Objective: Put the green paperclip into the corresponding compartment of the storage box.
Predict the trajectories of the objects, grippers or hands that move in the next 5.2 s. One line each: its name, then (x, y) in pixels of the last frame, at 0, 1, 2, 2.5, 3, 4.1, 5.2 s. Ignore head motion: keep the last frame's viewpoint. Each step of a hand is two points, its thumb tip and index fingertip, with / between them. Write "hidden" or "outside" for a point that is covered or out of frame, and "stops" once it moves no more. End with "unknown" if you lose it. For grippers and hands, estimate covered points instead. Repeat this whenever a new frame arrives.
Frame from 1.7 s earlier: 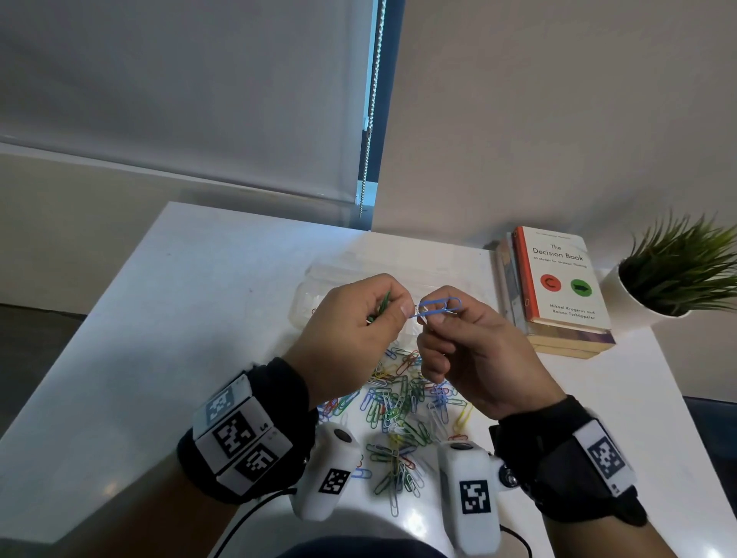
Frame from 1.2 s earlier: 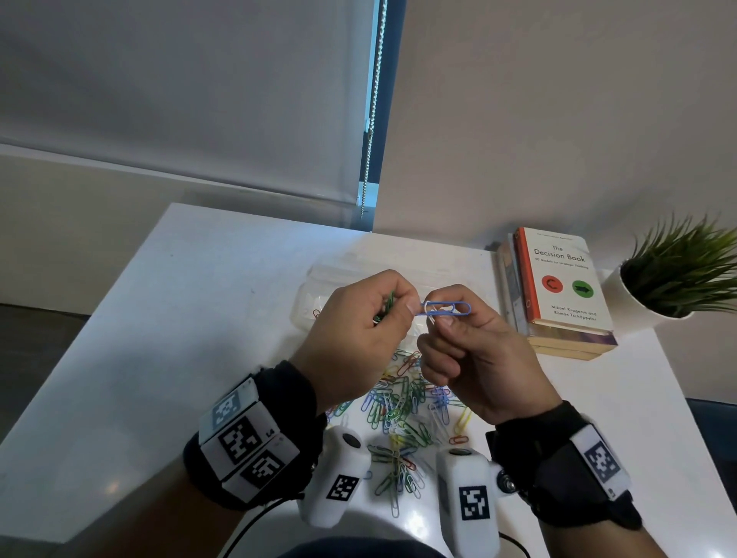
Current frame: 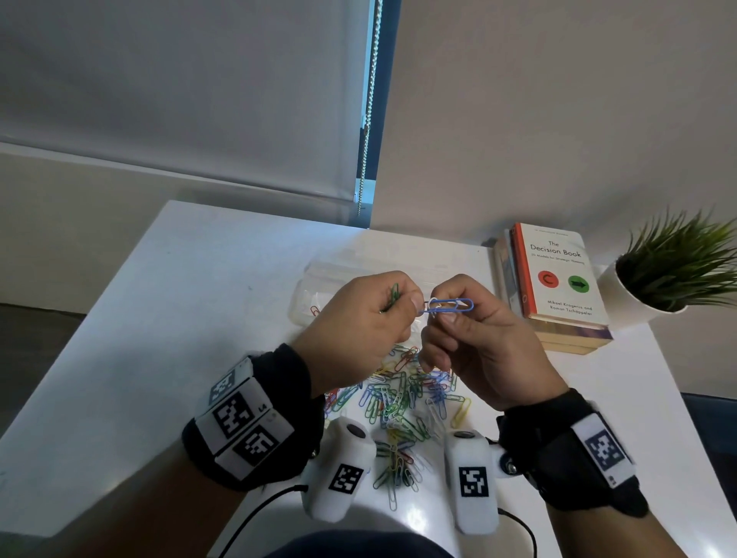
large blue paperclip: (449, 305) (452, 307) (428, 294) (437, 284) (439, 281) (449, 281) hidden
large white paperclip: (435, 305) (432, 311) (477, 282) (452, 282) (455, 272) (463, 242) hidden
small bunch of mixed paperclips: (393, 297) (391, 299) (372, 282) (394, 285) (396, 275) hidden (367, 326)
left hand: (415, 295)/(415, 320) (420, 298)/(417, 321) (391, 288)/(395, 316) (421, 284)/(449, 270) (428, 272)/(435, 277) (435, 275)/(434, 295) (383, 327)/(381, 347)
right hand: (437, 311)/(433, 313) (426, 309)/(427, 317) (482, 287)/(481, 284) (474, 285)/(487, 282) (476, 289)/(485, 284) (467, 261)/(472, 273) (382, 317)/(382, 325)

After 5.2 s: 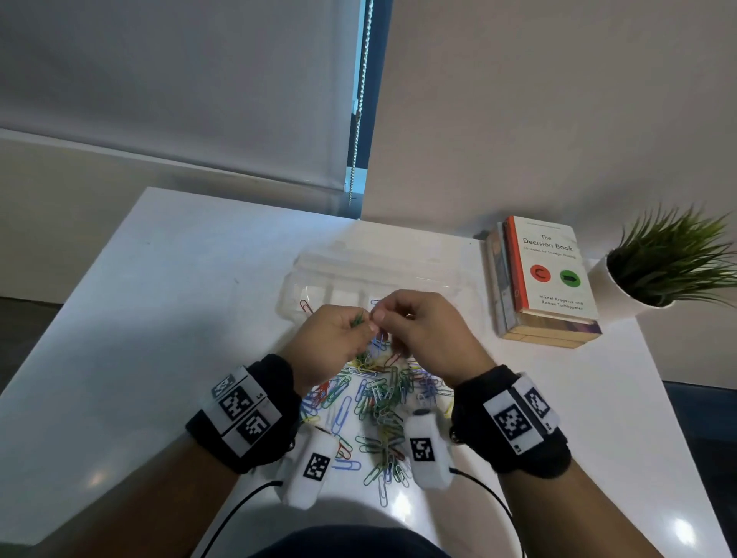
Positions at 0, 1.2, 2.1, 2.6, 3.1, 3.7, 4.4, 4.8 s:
small bunch of mixed paperclips: (358, 322) (348, 357) (345, 354) (360, 349) (334, 362) (297, 330) (332, 343) (341, 351)
green paperclip: hidden (355, 351) (447, 313) stops
red paperclip: hidden hidden hidden (367, 325) (381, 327) (313, 300) stops
left hand: (375, 323)/(372, 344) (345, 285)/(368, 350) (344, 350)/(366, 332) (361, 316)/(391, 313) (334, 334)/(361, 333) (285, 297)/(315, 296) (328, 312)/(356, 307) (326, 288)/(370, 309)
right hand: (373, 313)/(374, 321) (366, 339)/(368, 345) (469, 301)/(464, 304) (385, 344)/(381, 331) (391, 316)/(391, 314) (321, 287)/(322, 281) (362, 326)/(362, 335) (353, 332)/(331, 331)

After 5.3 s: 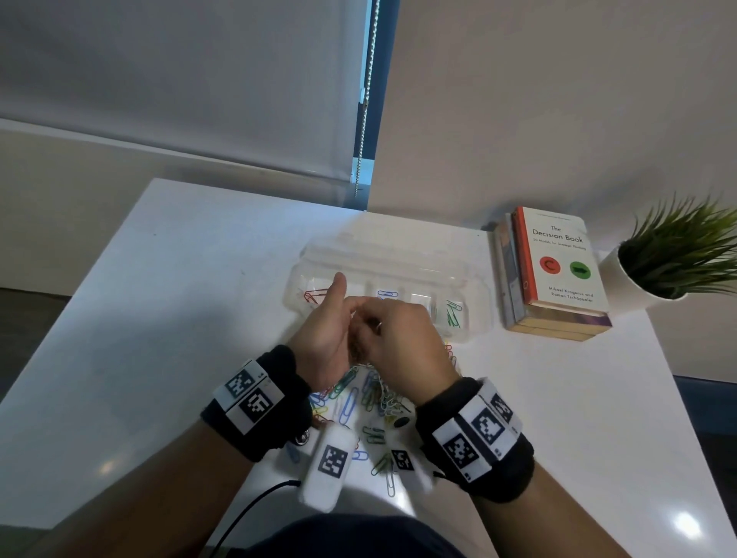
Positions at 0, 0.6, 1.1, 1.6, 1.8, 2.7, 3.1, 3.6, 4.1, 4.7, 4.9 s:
small bunch of mixed paperclips: (357, 338) (367, 333) (357, 352) (334, 350) (325, 353) hidden hidden hidden hidden hidden hidden
yellow paperclip: hidden (370, 328) (375, 346) (364, 308) (360, 293) (351, 296) stops
white paperclip: hidden hidden (357, 354) (339, 351) (329, 354) (363, 343) (373, 339) (385, 335) (395, 333) (412, 319) (418, 314)
left hand: (340, 276)/(389, 307) (358, 318)/(377, 298) (362, 339)/(383, 312) (330, 312)/(354, 312) (326, 334)/(345, 316) (350, 351)/(375, 311) (364, 349)/(394, 315) (373, 345)/(404, 304) (376, 339)/(400, 294) (382, 325)/(396, 294) (373, 327)/(393, 293)
right hand: (358, 323)/(350, 329) (465, 299)/(463, 291) (374, 351)/(364, 343) (392, 294)/(388, 305) (365, 285)/(359, 291) (362, 351)/(357, 338) (380, 339)/(371, 334) (389, 336)/(383, 337) (419, 316)/(415, 307) (393, 336)/(387, 334) (422, 307)/(421, 312)

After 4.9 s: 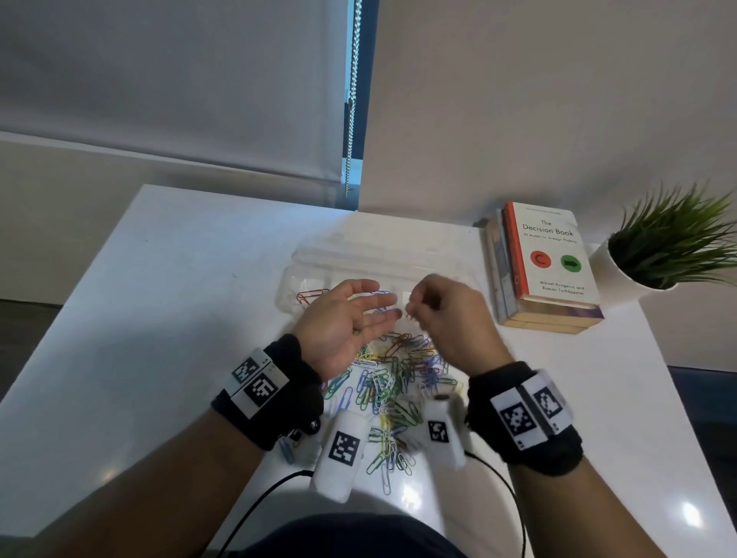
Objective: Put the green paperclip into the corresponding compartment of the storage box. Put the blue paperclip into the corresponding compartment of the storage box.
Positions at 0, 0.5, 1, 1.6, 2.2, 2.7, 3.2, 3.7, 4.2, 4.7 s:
green paperclip: hidden (361, 327) (398, 320) (445, 312) (445, 312) hidden hidden hidden hidden hidden
bunch of mostly blue and green paperclips: hidden hidden hidden (388, 376) (385, 379) (381, 358) (355, 359) (345, 367) (300, 345) (345, 338)
red paperclip: hidden hidden hidden hidden hidden hidden hidden (377, 335) (313, 290) (314, 287)
left hand: (364, 326)/(383, 291) (367, 284)/(383, 286) (385, 295)/(389, 298) (324, 352)/(330, 351) (329, 372)/(336, 368) (383, 327)/(412, 335) (365, 328)/(382, 348) (370, 331)/(370, 364) (303, 312)/(323, 337) (345, 287)/(367, 329)
right hand: (412, 305)/(411, 310) (376, 330)/(378, 317) (432, 302)/(430, 301) (383, 401)/(385, 351) (407, 374)/(387, 370) (390, 361)/(373, 348) (397, 332)/(392, 327) (381, 324)/(379, 336) (323, 280)/(323, 284) (364, 326)/(361, 330)

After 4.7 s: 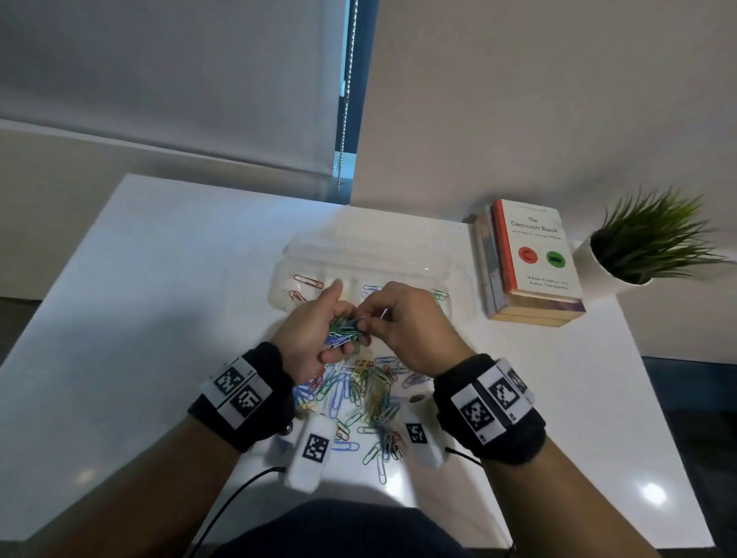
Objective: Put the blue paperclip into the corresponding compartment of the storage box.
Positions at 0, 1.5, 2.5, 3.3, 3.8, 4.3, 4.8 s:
bunch of mostly blue and green paperclips: (342, 331) (360, 340) (366, 330) (372, 327) (386, 331) (382, 336) (365, 322)
green paperclip: hidden (365, 332) (443, 291) (443, 295) hidden hidden hidden
green paperclip: hidden hidden hidden hidden hidden (389, 310) (450, 286)
left hand: (341, 282)/(363, 323) (352, 275)/(381, 317) (354, 271)/(392, 319) (364, 269)/(407, 311) (390, 286)/(394, 309) (388, 287)/(393, 309) (357, 285)/(387, 303)
right hand: (360, 319)/(358, 324) (369, 332)/(365, 330) (450, 285)/(449, 293) (392, 314)/(391, 322) (393, 316)/(394, 315) (398, 313)/(399, 322) (456, 281)/(460, 294)

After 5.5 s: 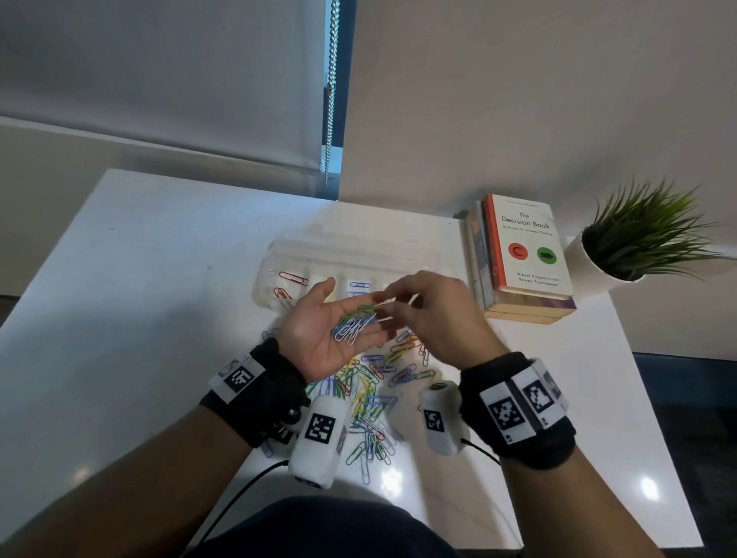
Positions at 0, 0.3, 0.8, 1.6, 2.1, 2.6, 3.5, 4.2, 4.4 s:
bunch of mostly blue and green paperclips: (354, 324) (352, 331) (348, 329) (354, 341) (356, 340) (357, 337) (345, 333) (347, 324) (344, 327)
green paperclip: hidden (369, 320) (424, 296) hidden hidden hidden hidden hidden hidden
green paperclip: hidden hidden hidden hidden (364, 317) (393, 298) (428, 298) hidden hidden
left hand: (340, 277)/(393, 301) (340, 275)/(394, 309) (332, 275)/(385, 307) (347, 276)/(397, 319) (354, 279)/(394, 318) (370, 302)/(398, 317) (342, 287)/(384, 298) (348, 294)/(379, 299) (362, 300)/(383, 301)
right hand: (388, 302)/(381, 295) (380, 323)/(368, 315) (424, 286)/(420, 284) (366, 323)/(364, 324) (379, 311)/(371, 316) (404, 293)/(394, 297) (342, 354)/(343, 326) (384, 312)/(381, 316) (387, 307)/(384, 309)

